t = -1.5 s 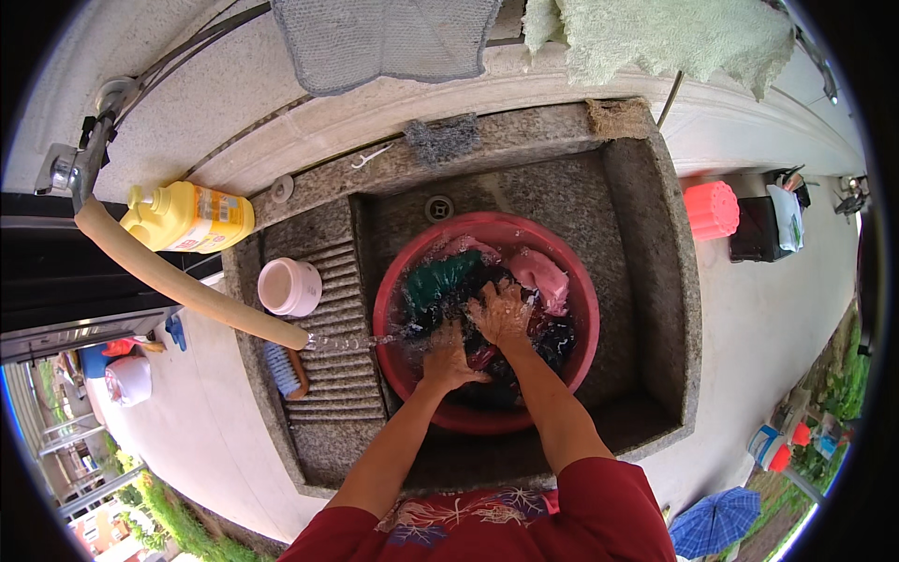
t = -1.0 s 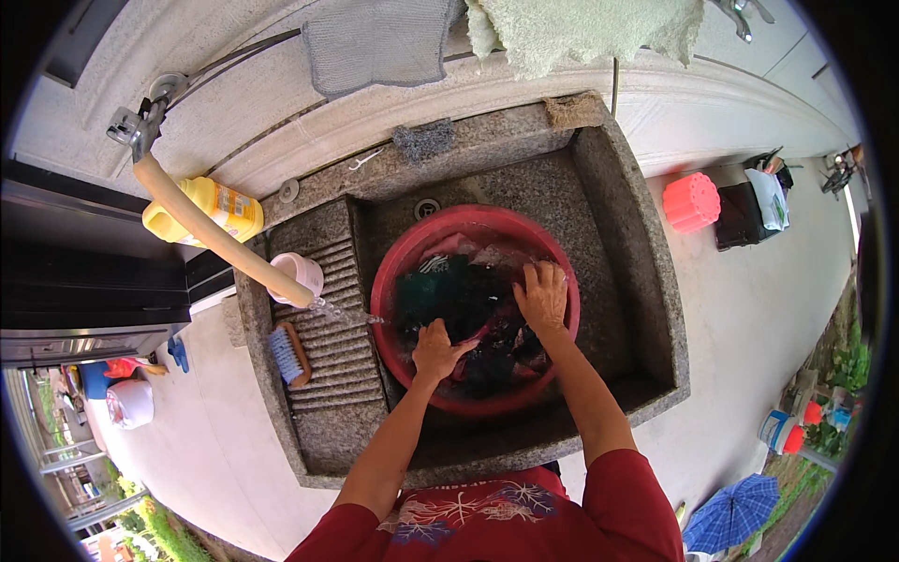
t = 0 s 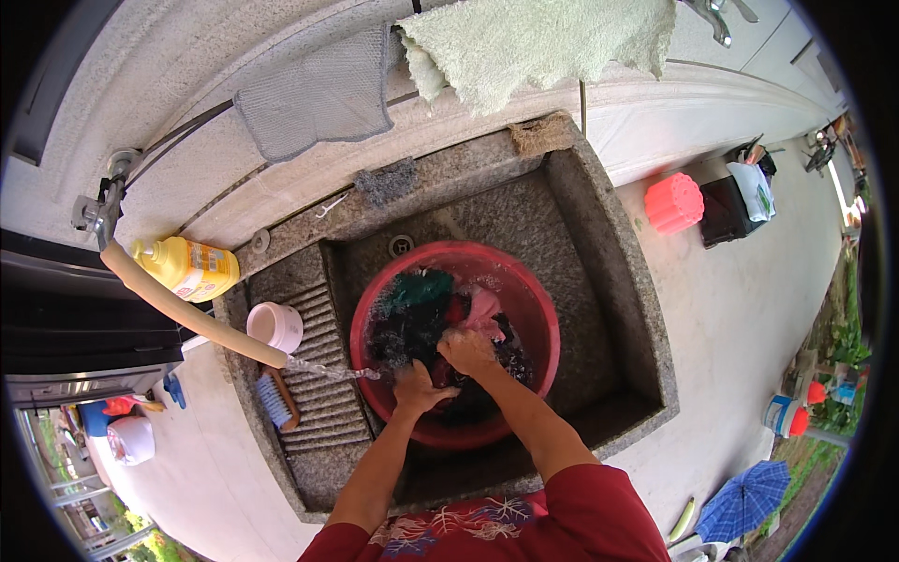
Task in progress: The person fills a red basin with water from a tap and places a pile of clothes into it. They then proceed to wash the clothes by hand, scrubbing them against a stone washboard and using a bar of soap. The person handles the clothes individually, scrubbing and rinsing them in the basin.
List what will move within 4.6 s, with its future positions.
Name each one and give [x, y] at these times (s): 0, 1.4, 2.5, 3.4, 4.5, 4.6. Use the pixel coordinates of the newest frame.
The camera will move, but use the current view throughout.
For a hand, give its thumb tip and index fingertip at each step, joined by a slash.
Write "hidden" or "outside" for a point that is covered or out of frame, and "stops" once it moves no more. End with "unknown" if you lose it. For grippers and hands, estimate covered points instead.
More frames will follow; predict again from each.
black garment: [419, 337] [424, 326] [449, 373] [450, 341] [429, 366] [430, 367]
left hand: [458, 392]/[415, 363] [453, 391]/[419, 348] [440, 397]/[434, 370] [464, 377]/[442, 353] [406, 371]/[427, 363] [408, 372]/[429, 362]
right hand: [441, 344]/[449, 341] [451, 342]/[460, 337] [480, 363]/[478, 344] [461, 336]/[470, 306] [405, 416]/[413, 390] [413, 402]/[424, 381]

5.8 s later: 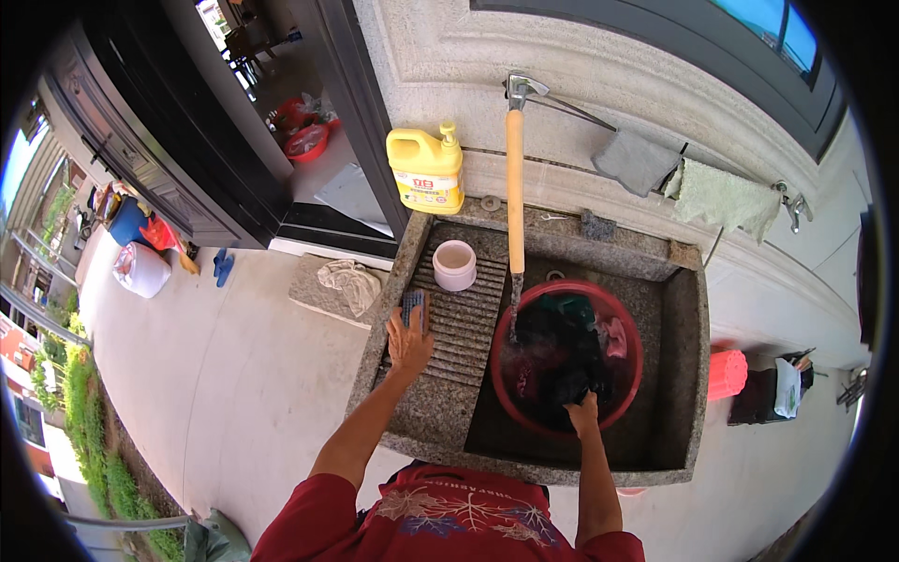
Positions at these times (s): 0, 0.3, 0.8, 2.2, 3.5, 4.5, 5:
black garment: [573, 372] [575, 378] [579, 383] [542, 334] [429, 353] [432, 358] [440, 358]
wooden scrub brush with blue bristles: [414, 309] [414, 294] [414, 259] [414, 259] [437, 271] [471, 346] [490, 295]
pale pink plastic jar: [454, 264] [452, 262] [474, 242] stops
left hand: [430, 336]/[418, 307] [448, 299]/[450, 269] [470, 271]/[471, 246] [461, 325]/[484, 339] [445, 413]/[440, 384] [450, 426]/[446, 392] [445, 432]/[444, 408]
right hand: [562, 402]/[578, 381] [557, 411]/[578, 395] [551, 416]/[575, 403] [545, 343]/[556, 320] [433, 288]/[452, 276] [458, 365]/[475, 345] [478, 306]/[488, 287]

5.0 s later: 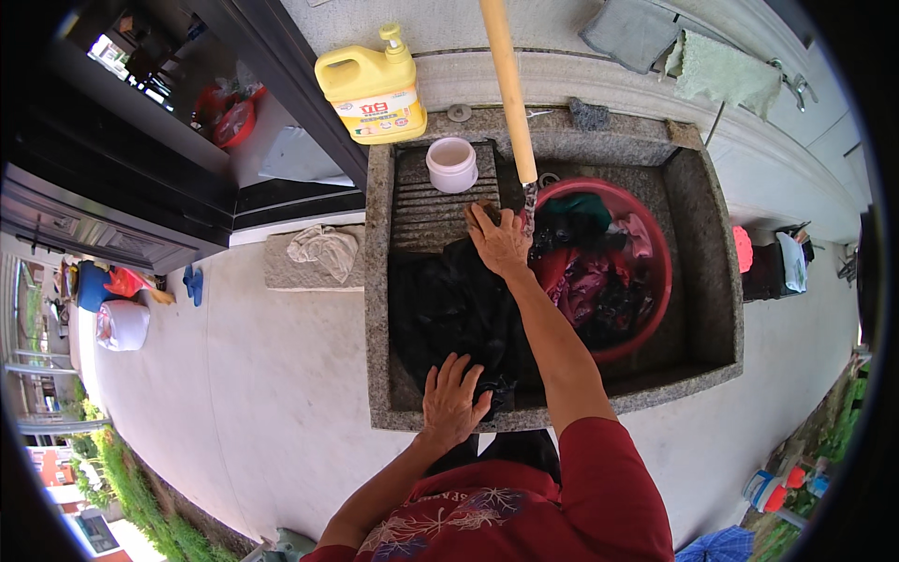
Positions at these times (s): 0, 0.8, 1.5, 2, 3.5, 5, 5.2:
black garment: [452, 312] [439, 324] [449, 311] [449, 312] [444, 295] [444, 305] [440, 285]
wooden scrub brush with blue bristles: [483, 221] [467, 274] [450, 232] [419, 229] [519, 243] [465, 238] [444, 337]
left hand: [488, 395]/[477, 368] [473, 393]/[461, 366] [497, 395]/[496, 366] [489, 401]/[492, 379] [452, 387]/[449, 368] [462, 387]/[456, 379] [459, 390]/[455, 382]
right hand: [474, 238]/[479, 212] [467, 299]/[461, 269] [447, 256]/[446, 232] [428, 259]/[421, 235] [507, 259]/[521, 233] [461, 252]/[464, 226] [456, 340]/[445, 313]

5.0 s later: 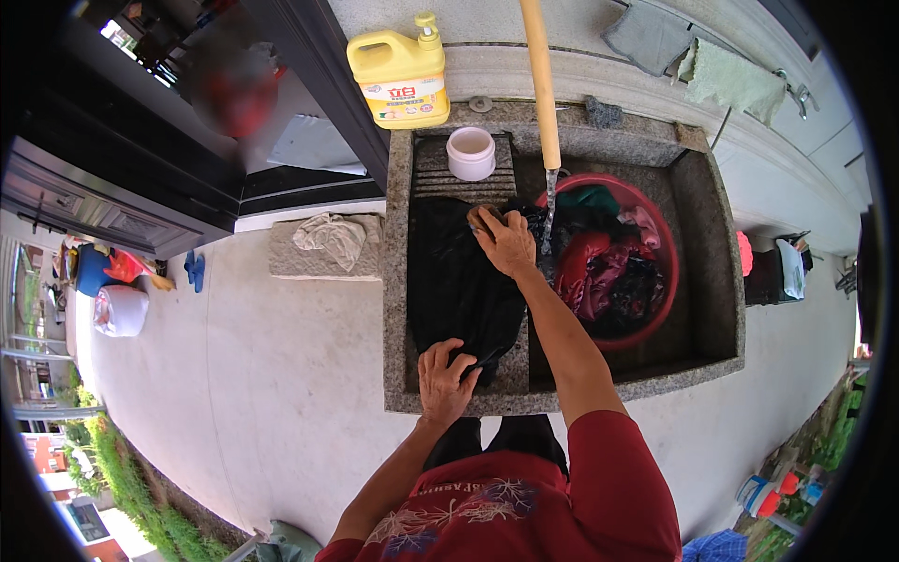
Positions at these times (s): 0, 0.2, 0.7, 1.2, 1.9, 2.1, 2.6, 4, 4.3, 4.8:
black garment: [461, 288] [457, 269] [471, 287] [489, 267] [489, 300] [491, 297] [480, 305] [490, 294] [489, 290] [495, 288]
wooden scrub brush with blue bristles: [485, 222] [468, 316] [564, 246] [468, 323] [484, 238] [491, 209] [451, 242] [523, 272] [527, 245] [542, 271]
left hand: [476, 370]/[471, 362] [473, 374]/[469, 366] [500, 383]/[490, 367] [526, 384]/[531, 354] [528, 379]/[517, 343] [511, 387]/[504, 355] [496, 390]/[489, 359] [472, 309]/[462, 289] [472, 295]/[455, 274] [457, 283]/[450, 271]
right hand: [477, 238]/[480, 214] [471, 324]/[462, 296] [552, 254]/[565, 230] [477, 335]/[460, 309] [485, 260]/[478, 233] [481, 227]/[485, 202] [448, 267]/[441, 241] [518, 293]/[524, 265] [517, 267]/[525, 236] [541, 280]/[549, 254]

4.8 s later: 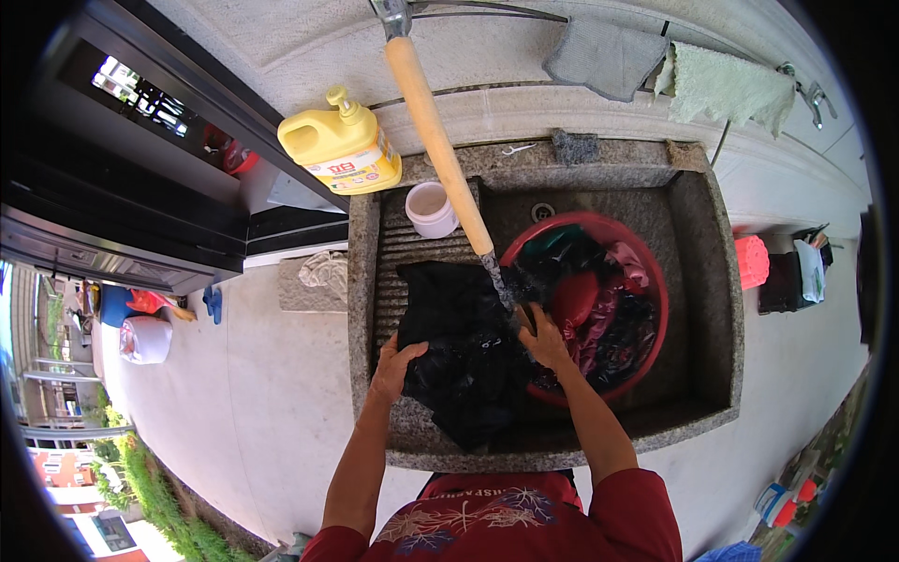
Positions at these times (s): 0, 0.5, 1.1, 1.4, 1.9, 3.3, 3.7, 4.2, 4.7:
black garment: [464, 348] [417, 329] [432, 367] [443, 364] [453, 374] [454, 347] [445, 369] [455, 368] [446, 363]
wooden scrub brush with blue bristles: [524, 319] [533, 346] [479, 342] [476, 289] [516, 347] [536, 318] [479, 338] [479, 287] [443, 282]
left hand: [423, 346]/[420, 331] [368, 385]/[366, 325] [457, 441]/[471, 417] [473, 441]/[470, 426] [421, 359]/[413, 335] [434, 380]/[419, 352] [442, 416]/[442, 410] [447, 411]/[447, 405] [452, 413]/[453, 396]
right hand: [521, 329]/[532, 300] [527, 343]/[540, 314] [476, 366]/[474, 334] [469, 303]/[477, 276] [509, 347]/[517, 306] [520, 337]/[533, 300] [477, 358]/[470, 331] [470, 309]/[464, 286] [438, 303]/[431, 280]

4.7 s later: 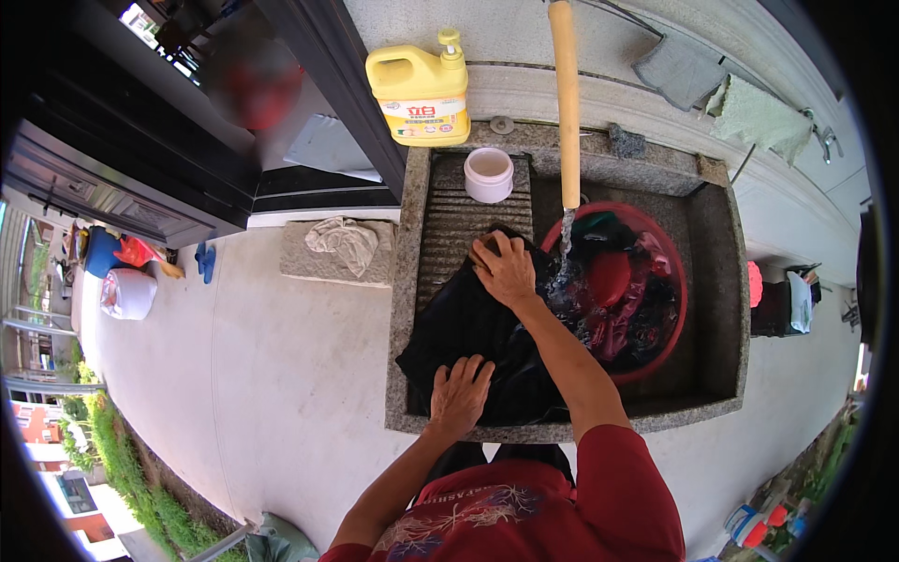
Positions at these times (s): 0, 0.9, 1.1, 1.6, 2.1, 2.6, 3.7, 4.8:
black garment: [478, 334] [498, 335] [506, 337] [481, 337] [481, 333] [481, 333] [507, 321] [506, 327]
wooden scrub brush with blue bristles: [487, 250] [562, 276] [582, 284] [498, 270] [507, 299] [549, 291] [437, 355] [478, 301]
left hand: [487, 383]/[491, 365] [477, 319]/[484, 309] [490, 314]/[494, 299] [517, 413]/[516, 375] outside [545, 37]/outside [495, 423]/[492, 385] [466, 369]/[455, 331]
right hand: [480, 271]/[477, 246] [554, 292]/[564, 260] [572, 291]/[583, 265] [487, 293]/[484, 265] [495, 317]/[496, 287] [537, 305]/[549, 276] [445, 356]/[430, 333] [474, 322]/[468, 295]

